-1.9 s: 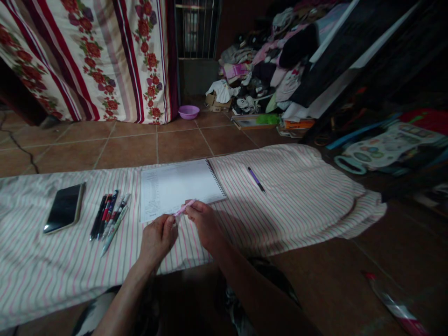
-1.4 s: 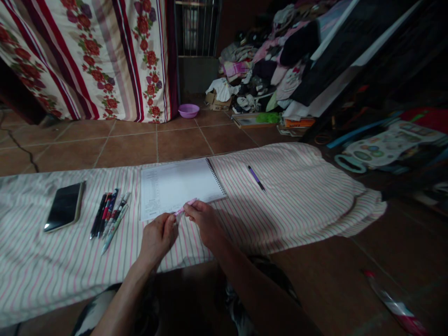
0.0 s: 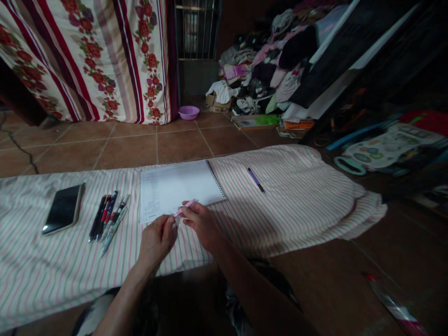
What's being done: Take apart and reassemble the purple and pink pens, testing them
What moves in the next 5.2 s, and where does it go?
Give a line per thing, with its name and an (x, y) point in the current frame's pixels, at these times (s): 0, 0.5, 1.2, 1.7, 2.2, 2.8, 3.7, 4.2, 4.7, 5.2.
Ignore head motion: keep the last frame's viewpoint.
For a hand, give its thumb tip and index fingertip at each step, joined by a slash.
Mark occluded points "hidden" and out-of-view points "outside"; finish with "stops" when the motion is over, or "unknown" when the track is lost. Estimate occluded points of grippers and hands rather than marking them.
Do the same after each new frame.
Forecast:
pink pen barrel section: (188, 205) (189, 205) (188, 206) (188, 205) (234, 170) (234, 170) (234, 170) hidden hidden hidden
right hand: (183, 206)/(183, 206) (185, 208)/(184, 204) (183, 210)/(183, 203) (185, 206)/(185, 208) (185, 205)/(184, 207) (191, 205)/(188, 209) (228, 186)/(226, 183) (234, 173)/(228, 170) (226, 173)/(221, 174) (223, 173)/(221, 176)

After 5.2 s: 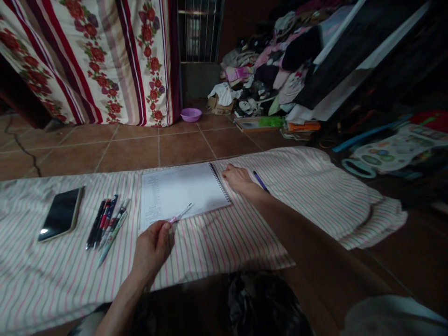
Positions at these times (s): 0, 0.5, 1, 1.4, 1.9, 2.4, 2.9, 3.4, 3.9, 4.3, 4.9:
pink pen body: (173, 220) (170, 221) (166, 223) (168, 222) (170, 222) (171, 223) (171, 222) (170, 219) (178, 203) stops
thin ink refill: (184, 212) (180, 213) (177, 213) (179, 214) (182, 213) (183, 214) (183, 212) (182, 209) (188, 195) stops
left hand: (169, 225)/(171, 232) (166, 226)/(168, 231) (162, 227)/(164, 233) (164, 228)/(166, 233) (167, 228)/(169, 234) (168, 228)/(169, 234) (167, 227)/(169, 233) (167, 223)/(169, 226) (176, 206)/(177, 212) stops
right hand: (227, 176)/(225, 180) (221, 194)/(221, 197) (213, 223)/(210, 225) (212, 224)/(210, 225) (213, 225)/(211, 226) (217, 218)/(217, 223) (212, 223)/(212, 226) (199, 195)/(199, 198) (208, 196)/(204, 191) (217, 190)/(209, 183) (217, 194)/(209, 186)

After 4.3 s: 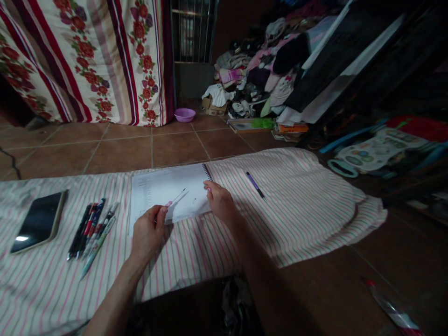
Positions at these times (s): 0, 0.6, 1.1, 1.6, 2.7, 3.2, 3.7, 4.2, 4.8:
thin ink refill: (178, 196) (180, 196) (181, 195) (176, 192) (179, 191) (180, 187) (185, 185) stops
left hand: (165, 209)/(167, 215) (168, 208)/(168, 215) (169, 206)/(170, 213) (166, 204)/(168, 211) (165, 205)/(167, 212) (162, 204)/(164, 209) (166, 202)/(167, 205) (166, 203)/(165, 206) (164, 204)/(163, 206)
right hand: (210, 192)/(202, 184) (211, 196)/(202, 187) (217, 185)/(212, 180) (180, 197)/(178, 201) (179, 189)/(181, 195) (185, 183)/(185, 189) (189, 181)/(189, 187) stops

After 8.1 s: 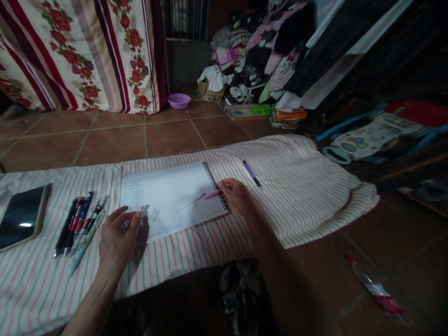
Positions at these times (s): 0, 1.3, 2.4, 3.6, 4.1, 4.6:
pink pen body: (139, 214) (140, 213) (148, 203) (144, 207) stops
left hand: (138, 213)/(137, 217) (144, 211)/(142, 213) (151, 202)/(151, 200) (140, 211)/(145, 207) (138, 211)/(143, 206) (133, 213)/(139, 209)

